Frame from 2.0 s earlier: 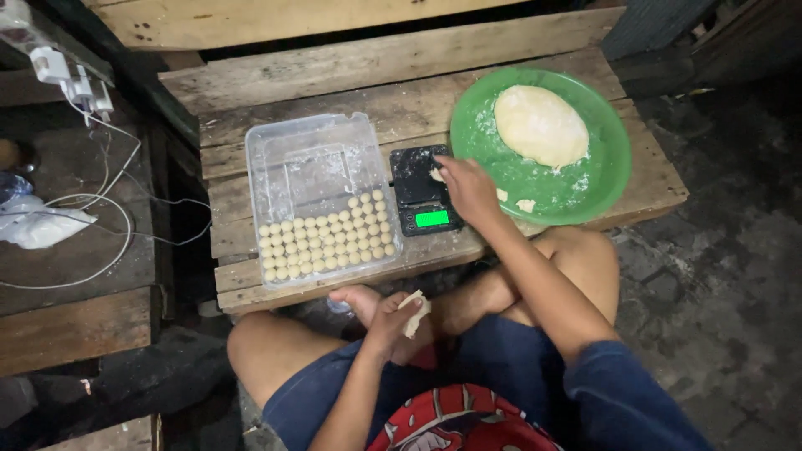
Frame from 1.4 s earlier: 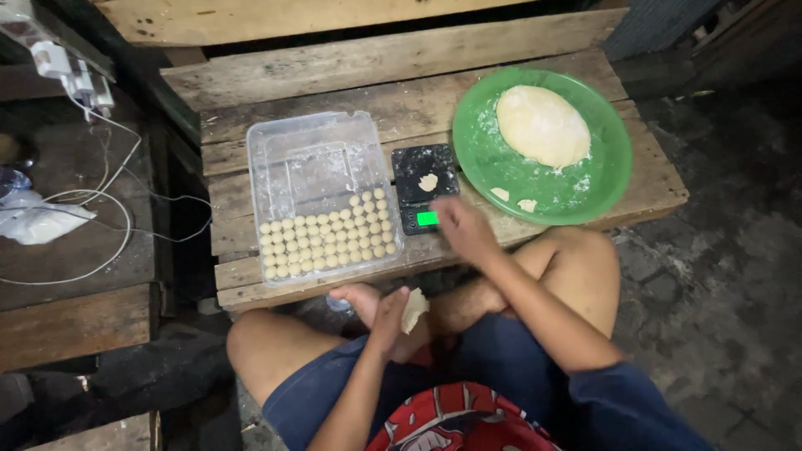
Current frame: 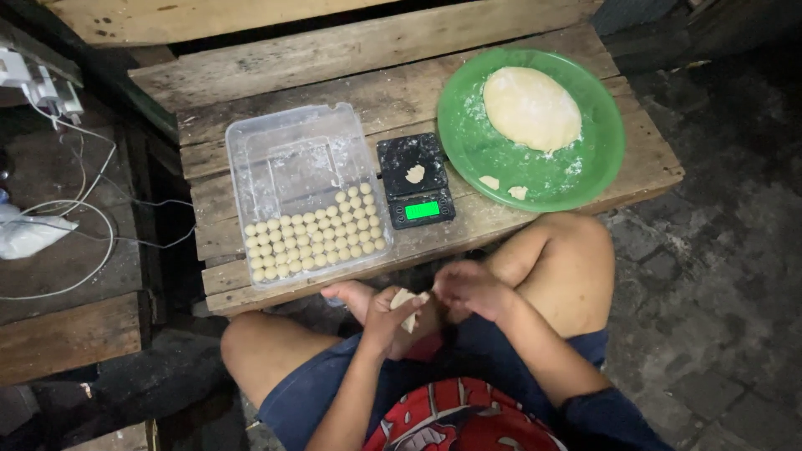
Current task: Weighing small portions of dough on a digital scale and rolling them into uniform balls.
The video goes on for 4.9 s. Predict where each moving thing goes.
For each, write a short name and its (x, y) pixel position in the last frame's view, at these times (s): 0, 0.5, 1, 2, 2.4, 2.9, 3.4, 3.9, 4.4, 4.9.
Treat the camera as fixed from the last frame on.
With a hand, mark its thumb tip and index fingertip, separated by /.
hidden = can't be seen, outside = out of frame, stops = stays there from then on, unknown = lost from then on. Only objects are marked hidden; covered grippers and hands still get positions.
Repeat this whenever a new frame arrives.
flattened hunk of dough: (406, 308) (401, 300) stops
left hand: (421, 301)/(411, 303) (410, 293)/(404, 294) (409, 290)/(405, 293) (400, 282)/(400, 287) (408, 289)/(403, 292) (411, 291)/(405, 295) (413, 291)/(404, 297) (402, 283)/(396, 288) (402, 282)/(399, 290) (389, 280)/(396, 282)
right hand: (440, 286)/(440, 288) (421, 165)/(425, 169) (425, 165)/(427, 165) (475, 284)/(458, 278) (414, 307)/(409, 287) (410, 298)/(409, 288) (428, 293)/(430, 296) (419, 173)/(418, 174) (421, 178)/(418, 172) (407, 305)/(401, 282)

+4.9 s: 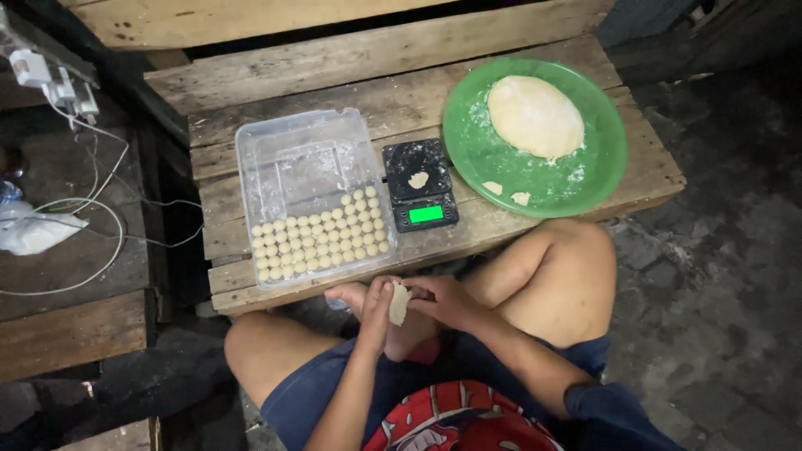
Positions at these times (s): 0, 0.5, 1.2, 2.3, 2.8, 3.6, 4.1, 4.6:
left hand: (391, 282)/(399, 284) (408, 292)/(404, 297) (396, 282)/(392, 289) (407, 290)/(406, 281) (405, 287)/(407, 295) stops
right hand: (409, 307)/(404, 284) (412, 295)/(411, 294) (419, 178)/(426, 183) (410, 304)/(417, 309) (411, 299)/(410, 295) (411, 295)/(409, 293) (411, 293)/(412, 295) (441, 232)/(433, 240)

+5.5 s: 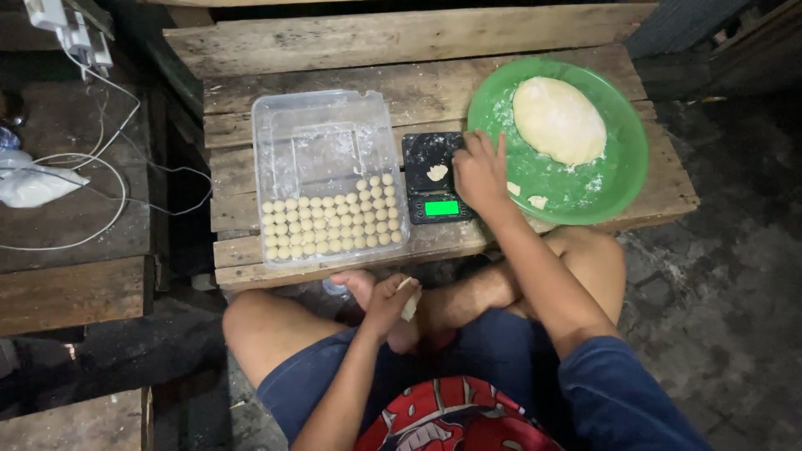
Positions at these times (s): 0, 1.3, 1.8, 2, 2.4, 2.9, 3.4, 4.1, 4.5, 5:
flattened hunk of dough: (410, 298) (414, 306) (409, 303) (409, 290) (426, 292) (430, 301) (409, 274) (445, 303) (463, 316) (438, 302)
small dough piece: (437, 173) (475, 143) (505, 165) stops
left hand: (417, 279)/(418, 290) (421, 285)/(425, 291) (411, 276)/(417, 283) (414, 285)/(413, 279) (438, 290)/(427, 287) (416, 271)/(434, 273) (379, 256)/(416, 234) (418, 291)/(438, 259) (453, 302)/(467, 289) (431, 293)/(428, 287)
right hand: (455, 162)/(458, 159) (480, 145)/(491, 129) (508, 160)/(508, 157) (523, 151)/(525, 156) (421, 317)/(429, 266) (424, 310)/(429, 302) (423, 322)/(434, 269) (428, 305)/(426, 287) (466, 266)/(465, 268) (443, 291)/(443, 284)

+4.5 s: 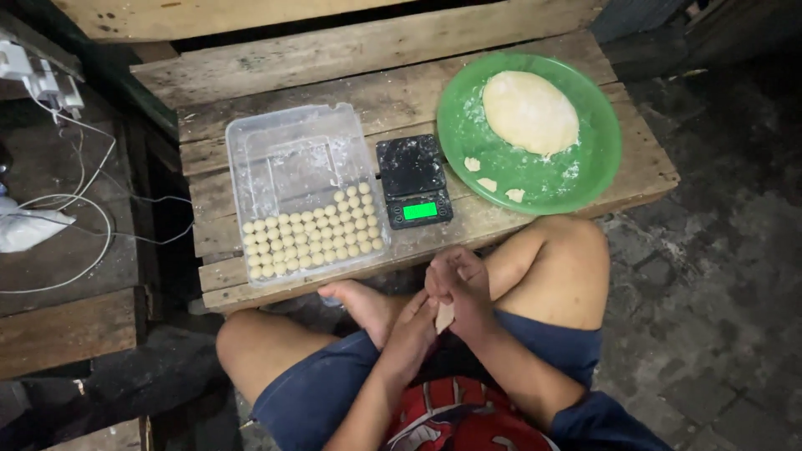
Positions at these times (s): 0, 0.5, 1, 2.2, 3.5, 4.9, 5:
flattened hunk of dough: (444, 314) (420, 303) (420, 311) (410, 324) (383, 300) (398, 306) (398, 307)
left hand: (434, 302)/(448, 287) (414, 295)/(411, 289) (431, 318)/(421, 323) (415, 316)/(416, 319) (383, 292)/(387, 288) (413, 308)/(408, 305) (411, 305)/(407, 306)
right hand: (439, 265)/(439, 267) (422, 292)/(423, 285) (422, 289)/(420, 292) (421, 310)/(423, 308) (417, 222)/(423, 222) (413, 306)/(417, 304) (416, 307)/(421, 305)

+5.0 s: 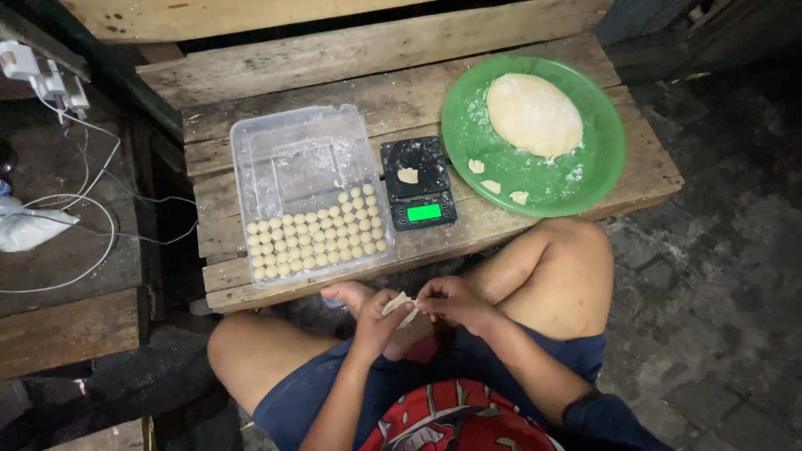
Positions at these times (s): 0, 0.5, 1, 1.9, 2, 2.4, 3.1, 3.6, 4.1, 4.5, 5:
flattened hunk of dough: (400, 307) (386, 297) (386, 294) (400, 301) (400, 301) (399, 303) (382, 294) (379, 293) (400, 302) (400, 301) (394, 296)
left hand: (414, 305)/(409, 306) (396, 291)/(391, 292) (396, 289)/(393, 290) (413, 302)/(409, 282) (412, 300)/(411, 292) (410, 300)/(402, 306) (389, 284)/(386, 290) (389, 284)/(384, 289) (391, 285)/(396, 276) (399, 293)/(402, 290) (393, 289)/(396, 286)
right hand: (418, 307)/(423, 305) (440, 184)/(434, 187) (410, 167)/(418, 168) (410, 306)/(411, 304) (413, 306)/(414, 303) (416, 299)/(422, 306) (455, 171)/(447, 177) (409, 164)/(417, 167) (408, 314)/(408, 290) (411, 294)/(410, 285) (431, 167)/(427, 162)

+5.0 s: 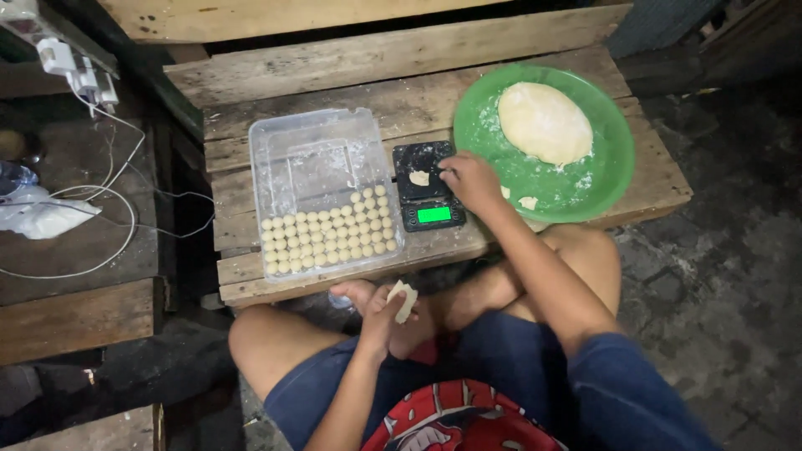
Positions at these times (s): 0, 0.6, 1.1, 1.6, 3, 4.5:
flattened hunk of dough: (402, 299) (404, 300) (404, 299) (402, 300) (423, 305) (424, 306)
small dough piece: (419, 178) (419, 178) (413, 183) (512, 164) (512, 181) (512, 181)
left hand: (402, 292)/(405, 290) (404, 291)/(408, 292) (403, 293)/(406, 290) (402, 291)/(405, 291) (420, 299)/(418, 278) (421, 299)/(420, 298)
right hand: (442, 173)/(439, 168) (426, 177)/(428, 177) (417, 189)/(413, 176) (515, 167)/(518, 168) (414, 327)/(411, 299) (434, 310)/(436, 304)

